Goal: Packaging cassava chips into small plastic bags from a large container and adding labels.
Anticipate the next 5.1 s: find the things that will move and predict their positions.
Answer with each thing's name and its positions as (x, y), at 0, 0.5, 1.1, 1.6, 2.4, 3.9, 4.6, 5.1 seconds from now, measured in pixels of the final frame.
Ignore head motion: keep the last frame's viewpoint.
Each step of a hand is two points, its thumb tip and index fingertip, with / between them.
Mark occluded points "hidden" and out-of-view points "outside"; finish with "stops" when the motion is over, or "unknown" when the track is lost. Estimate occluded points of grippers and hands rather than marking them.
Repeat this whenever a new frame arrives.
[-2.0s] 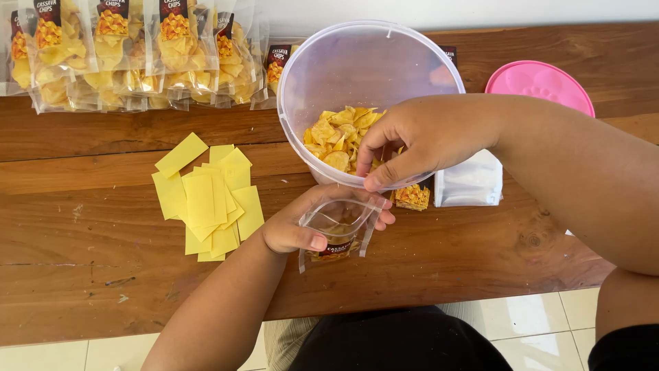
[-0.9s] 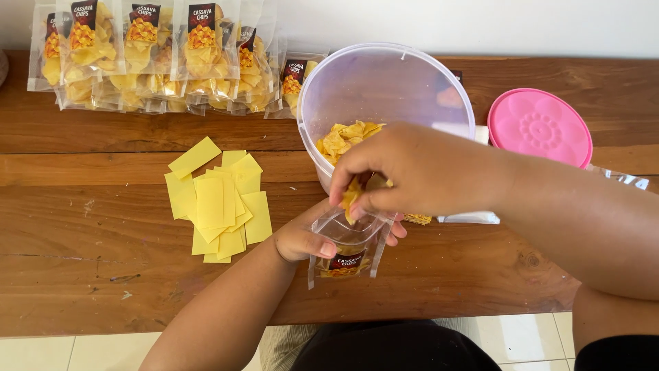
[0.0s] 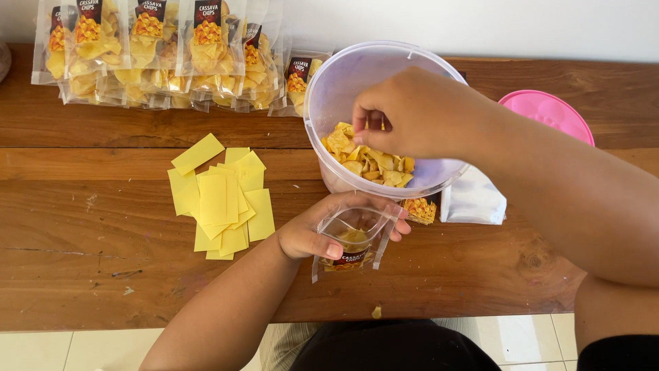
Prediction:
large cassava chip: hidden hidden hidden hidden (428, 174) (369, 208) (358, 239) (356, 245)
left hand: (339, 253)/(398, 214) (338, 265)/(401, 217) (339, 265)/(402, 217) (336, 266)/(402, 223) (340, 256)/(399, 221) (347, 260)/(402, 229) (344, 261)/(389, 240) (345, 266)/(399, 230)
right hand: (360, 139)/(363, 138) (386, 194)/(373, 193) (390, 199)/(377, 202) (389, 194)/(379, 201) (436, 205)/(406, 200) (365, 229)/(356, 222) (381, 224)/(369, 233) (392, 317)/(384, 309)

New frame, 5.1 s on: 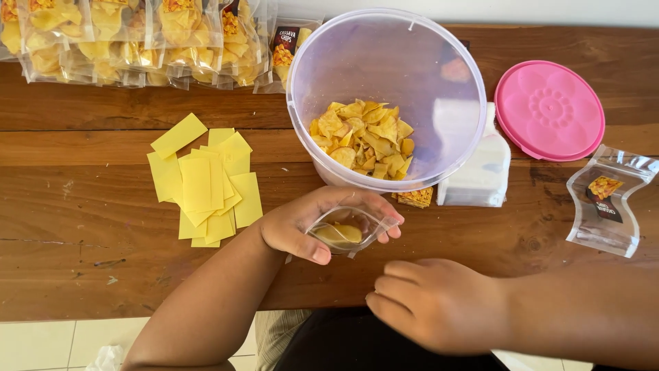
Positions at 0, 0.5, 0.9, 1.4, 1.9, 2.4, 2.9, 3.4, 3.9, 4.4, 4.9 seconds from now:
clear labelled cassava chips pouch: (344, 231) (343, 227) (342, 231) (344, 237) (343, 232) (347, 234) (343, 231) (347, 230) (336, 243) (356, 246) (344, 264)
pinch of cassava chips: hidden hidden hidden hidden hidden hidden hidden (402, 164) (407, 135) (358, 233) (354, 252)
left hand: (328, 257)/(388, 216) (329, 243)/(391, 207) (325, 252)/(390, 211) (329, 265)/(391, 226) (326, 266)/(399, 215) (328, 273)/(405, 224) (325, 260)/(394, 220) (325, 257)/(392, 218) (320, 252)/(390, 218) (348, 281)/(382, 251) (337, 260)/(399, 239)
right hand: (381, 306)/(373, 297) (371, 291)/(370, 281) (377, 297)/(399, 290) (362, 210)/(370, 195) (386, 184)/(375, 176) (383, 190)/(380, 189) (382, 183)/(400, 196) (387, 183)/(367, 171) (389, 140)/(391, 131) (384, 242)/(365, 224) (363, 267)/(394, 255)

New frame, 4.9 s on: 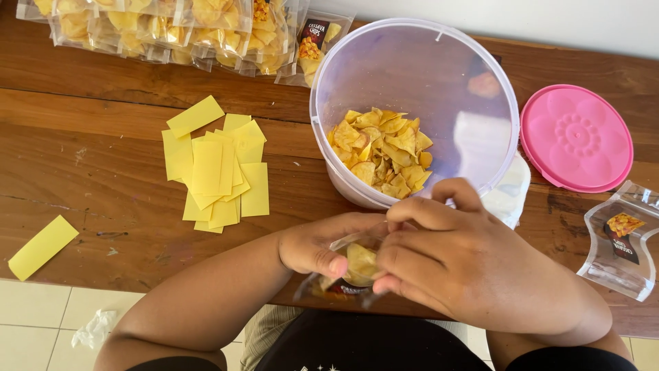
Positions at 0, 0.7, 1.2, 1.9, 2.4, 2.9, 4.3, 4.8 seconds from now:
clear labelled cassava chips pouch: (348, 272) (387, 250) (387, 248) (378, 238) (376, 242) (382, 249) (399, 282) (399, 278)
left hand: (343, 268)/(407, 254) (399, 262)/(413, 241) (400, 286)/(415, 236) (399, 262)/(410, 215) (398, 261)/(402, 244) (398, 270)/(407, 235) (404, 228)/(399, 236) (407, 237)/(405, 238)
right hand: (368, 278)/(402, 270) (402, 272)/(426, 241) (414, 245)/(430, 237) (401, 237)/(411, 222) (397, 239)/(404, 234) (414, 251)/(424, 249) (420, 237)/(427, 262) (415, 244)/(420, 254)

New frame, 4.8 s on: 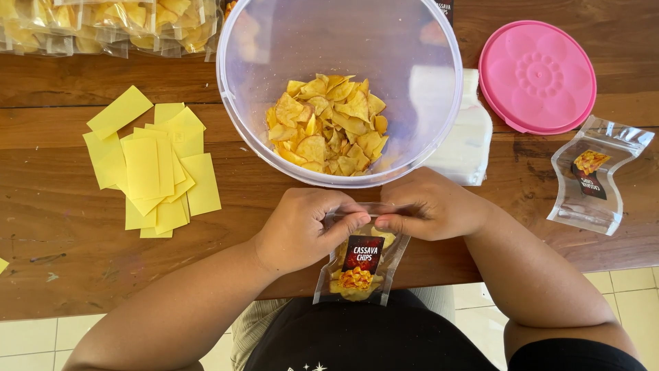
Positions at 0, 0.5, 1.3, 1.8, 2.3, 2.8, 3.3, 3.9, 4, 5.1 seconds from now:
clear labelled cassava chips pouch: (361, 257) (375, 250) (374, 267) (376, 267) (365, 258) (375, 269) (366, 259) (380, 251) (379, 251) (381, 261)
left hand: (364, 213)/(364, 214) (360, 207)/(367, 206) (370, 222)/(357, 221) (369, 223)/(356, 224) (358, 212)/(344, 215) (376, 227)/(352, 234) (355, 212)/(333, 225) (352, 219)/(338, 221) (353, 217)/(339, 217) (372, 225)/(350, 236)
right hand: (374, 219)/(382, 228) (390, 209)/(399, 222) (368, 224)/(381, 216) (375, 227)/(393, 219) (391, 216)/(419, 217) (370, 223)/(397, 223) (398, 229)/(424, 221) (400, 217)/(413, 209) (399, 221)/(422, 211) (391, 242)/(435, 234)

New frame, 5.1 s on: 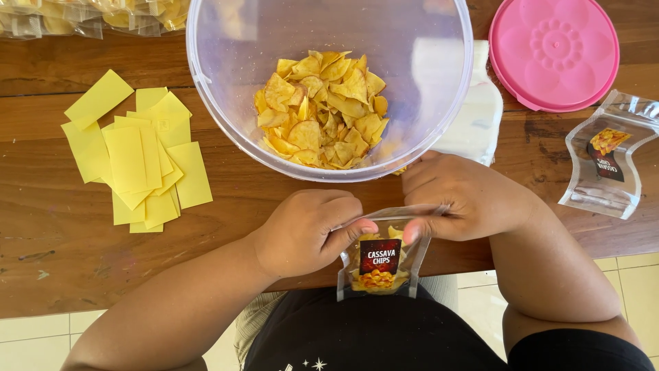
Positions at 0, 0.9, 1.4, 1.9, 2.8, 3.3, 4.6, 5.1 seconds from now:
clear labelled cassava chips pouch: (381, 256) (378, 266) (369, 256) (351, 276) outside outside outside outside
single yellow paper slip: hidden hidden outside outside outside outside outside (67, 147)
left hand: (371, 217)/(348, 228) (370, 236)/(367, 237) (361, 221)/(355, 224) (333, 224)/(320, 223) outside outside outside (119, 201)/(83, 178)
right hand: (392, 236)/(439, 225) (386, 238)/(402, 244) (383, 236)/(391, 226) (374, 330)/(320, 239) outside outside (17, 295)/(6, 271) (68, 175)/(91, 151)

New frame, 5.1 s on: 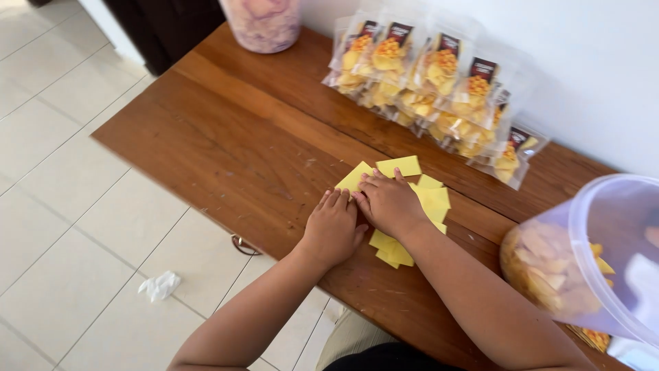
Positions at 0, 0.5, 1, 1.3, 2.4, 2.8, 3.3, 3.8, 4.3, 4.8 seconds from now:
single yellow paper slip: (355, 178) (396, 199) hidden hidden hidden hidden hidden hidden hidden hidden
pile of yellow paper slips: (414, 213) (407, 220) (413, 221) (407, 219) (410, 224) (404, 224) (406, 227) (404, 236) (412, 231) (410, 221)
left hand: (367, 228)/(352, 201) (391, 207)/(392, 194) (389, 198)/(404, 194) (376, 199)/(379, 178) (372, 221)/(396, 188) (372, 209)/(392, 196) (397, 224)/(387, 201) (383, 251)/(386, 234) (381, 243)/(375, 216) (388, 214)/(379, 192)
right hand: (354, 196)/(360, 187) (405, 205)/(404, 192) (421, 253)/(434, 228) (428, 234)/(445, 211) (426, 264)/(455, 223) (417, 260)/(431, 223) (424, 230)/(434, 218) (404, 191)/(407, 201) (468, 242)/(457, 229) (465, 217)/(450, 202)

